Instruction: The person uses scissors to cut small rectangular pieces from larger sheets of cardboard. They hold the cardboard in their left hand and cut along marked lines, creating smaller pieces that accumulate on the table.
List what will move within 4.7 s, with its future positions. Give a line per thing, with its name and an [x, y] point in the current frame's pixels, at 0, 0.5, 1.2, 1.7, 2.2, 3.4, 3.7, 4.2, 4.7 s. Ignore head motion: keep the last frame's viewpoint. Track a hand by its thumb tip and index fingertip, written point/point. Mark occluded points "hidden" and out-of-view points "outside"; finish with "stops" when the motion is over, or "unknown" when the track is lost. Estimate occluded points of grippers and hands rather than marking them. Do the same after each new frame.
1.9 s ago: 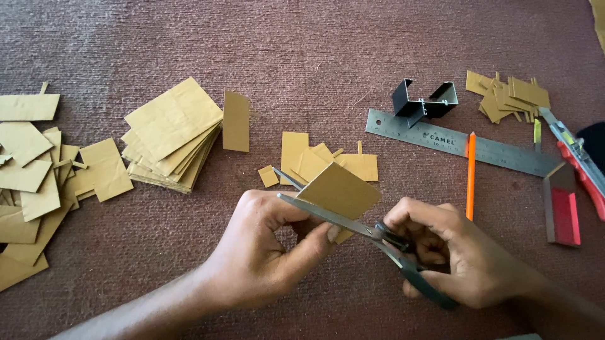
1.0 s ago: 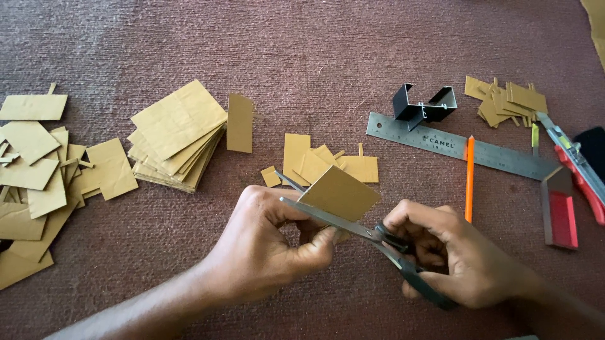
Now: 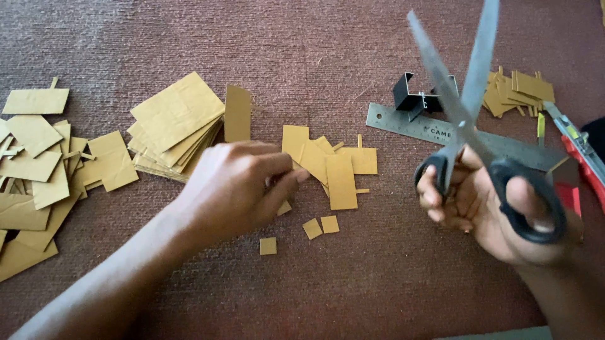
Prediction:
black-handled scissors: [464, 126] [472, 110] [435, 142] [377, 170] [375, 163] [324, 147] [328, 149] [333, 159] [339, 170]
cardboard sheet with pencil markings: [177, 110] [177, 110] [182, 116] [181, 106] [270, 108] [266, 122] [275, 126] [284, 141] [290, 152]
left hand: [306, 173]/[274, 188] [189, 130]/[160, 92] [190, 136]/[175, 84] [171, 77]/[168, 84] [266, 142]/[241, 103] [307, 157]/[298, 132] [294, 166]/[295, 138] [283, 180]/[303, 166] [306, 178]/[303, 186]
right hand: [520, 190]/[428, 175] [505, 165]/[461, 145] [458, 210]/[429, 175] [395, 215]/[412, 162] [387, 213]/[395, 168] [342, 187]/[355, 136] [346, 196]/[360, 140] [360, 193]/[363, 141] [360, 200]/[370, 147]

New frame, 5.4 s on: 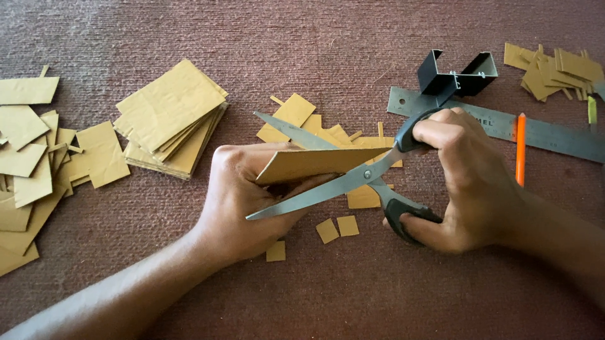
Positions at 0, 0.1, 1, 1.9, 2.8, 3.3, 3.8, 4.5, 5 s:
black-handled scissors: [368, 174] [367, 174] [363, 165] [371, 168] [385, 185] [385, 179] [384, 180] [386, 180] [382, 176]
cardboard sheet with pencil markings: [320, 164] [319, 165] [305, 144] [318, 138] [323, 140] [325, 141] [322, 137] [347, 148] [342, 145]
left hand: [337, 181]/[343, 169] [340, 184]/[340, 173] [319, 176]/[297, 195] [325, 166]/[315, 199] [332, 182]/[314, 203] [332, 181]/[343, 181] [330, 180]/[298, 205] [333, 191]/[301, 228] [331, 188]/[298, 227]
right hand: [392, 204]/[412, 140] [392, 211]/[410, 140] [387, 198]/[405, 139] [390, 211]/[411, 136] [429, 241]/[402, 206] [425, 225]/[407, 191] [425, 214]/[406, 195] [424, 232]/[403, 194] [420, 218]/[406, 193]

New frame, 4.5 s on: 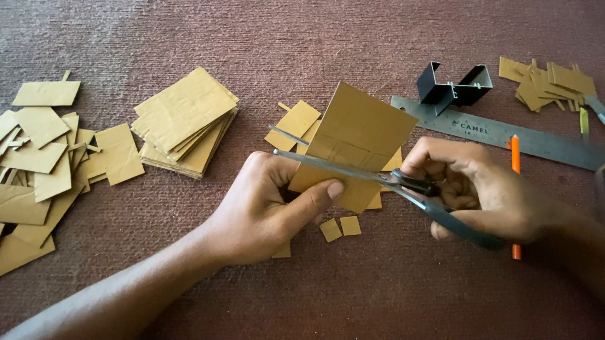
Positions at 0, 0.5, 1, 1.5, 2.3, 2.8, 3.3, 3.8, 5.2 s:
black-handled scissors: [388, 181] [383, 178] [387, 174] [393, 162] [401, 162] [396, 170] [389, 178] stops
cardboard sheet with pencil markings: [351, 147] [346, 144] [344, 120] [199, 41] [247, 68] [306, 137] [322, 161] stops
left hand: [338, 187]/[307, 222] [336, 184]/[304, 221] [322, 155]/[327, 163] [239, 77]/[212, 53] [258, 86]/[261, 84] [315, 151]/[316, 129] [333, 171]/[334, 159] [336, 173]/[337, 161] [335, 171]/[332, 157]
right hand: [423, 230]/[403, 195] [419, 217]/[407, 194] [415, 222]/[402, 189] [415, 208]/[410, 173] [420, 190]/[409, 176] [422, 209]/[404, 180] [411, 217]/[402, 193] [422, 219]/[402, 194] [416, 212]/[404, 201]

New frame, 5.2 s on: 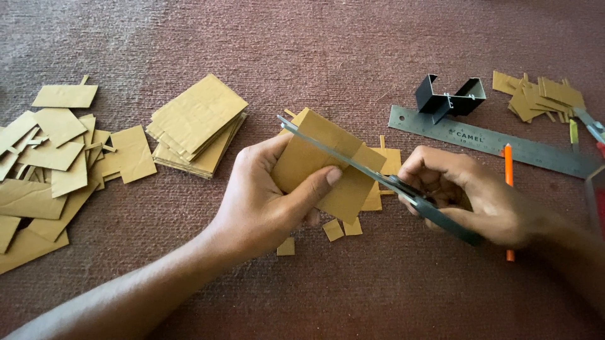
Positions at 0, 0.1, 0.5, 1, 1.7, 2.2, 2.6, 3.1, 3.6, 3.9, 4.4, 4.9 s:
black-handled scissors: [388, 183] [389, 183] [383, 181] [383, 178] [381, 178] [371, 183] [382, 174] [392, 172] [391, 173] [393, 173] [393, 172] [388, 170]
cardboard sheet with pencil markings: [328, 163] [330, 164] [329, 164] [326, 162] [324, 157] [261, 96] [291, 123] [309, 111] [323, 124] [326, 124] [323, 123] [316, 119]
left hand: [340, 171]/[337, 159] [341, 174]/[339, 164] [341, 173]/[340, 173] [339, 169]/[338, 168] [337, 166]/[335, 158] [223, 62]/[233, 86] [263, 91]/[277, 78] [309, 135]/[301, 160] [323, 151]/[316, 171] [324, 152]/[316, 174] [322, 151]/[318, 169] [317, 146]/[317, 162]
right hand: [415, 212]/[403, 203] [426, 219]/[399, 194] [428, 219]/[393, 193] [429, 205]/[392, 191] [417, 206]/[396, 190] [402, 236]/[403, 195] [402, 210]/[399, 187] [413, 205]/[400, 189] [421, 214]/[400, 187] [430, 212]/[405, 190] [424, 208]/[404, 191] [419, 197]/[398, 189]

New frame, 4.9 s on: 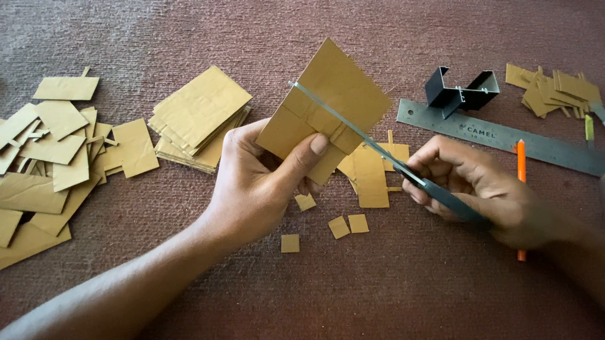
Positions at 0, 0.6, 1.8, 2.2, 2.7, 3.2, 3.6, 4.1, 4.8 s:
black-handled scissors: [397, 165] [393, 164] [405, 131] [408, 113] [400, 153] [395, 139] [388, 167] [386, 169] [394, 177]
cardboard sheet with pencil markings: [324, 111] [332, 121] [306, 105] [312, 79] [282, 71] [313, 93] [326, 109] [340, 126] [336, 121]
left hand: [325, 139]/[324, 157] [333, 150]/[324, 173] [286, 121]/[281, 133] [271, 84]/[270, 82] [310, 118]/[290, 89] [321, 144]/[307, 122] [333, 150]/[327, 178] [342, 170]/[351, 165] [346, 176]/[319, 191]
right hand: [430, 193]/[407, 185] [426, 204]/[407, 186] [428, 178]/[465, 124] [437, 159]/[451, 129] [418, 190]/[414, 166] [420, 180]/[421, 157] [424, 222]/[414, 181] [416, 214]/[432, 147] [442, 215]/[410, 192]

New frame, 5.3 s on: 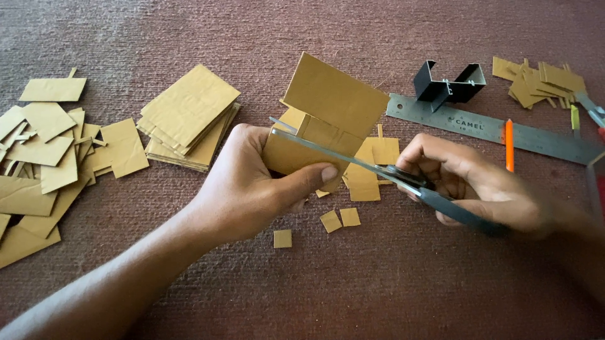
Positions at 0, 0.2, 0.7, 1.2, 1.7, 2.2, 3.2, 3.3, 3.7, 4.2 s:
cardboard sheet with pencil markings: [325, 119] [323, 119] [319, 117] [323, 123] [321, 123] [327, 119] [330, 129] [330, 129] [337, 137] [341, 146]
left hand: [336, 172]/[320, 186] [336, 169]/[312, 187] [330, 167]/[295, 188] [337, 173]/[305, 191] [333, 173]/[308, 193] [321, 155]/[302, 188] [326, 166]/[318, 185] [327, 166]/[320, 185] [331, 172]/[325, 200] [335, 180]/[332, 194]
right hand: [431, 213]/[400, 184] [430, 204]/[400, 187] [422, 204]/[397, 185] [419, 212]/[399, 192] [418, 204]/[398, 186] [414, 203]/[404, 186] [417, 202]/[396, 187] [418, 200]/[393, 185] [413, 211]/[396, 189] [411, 208]/[392, 189]

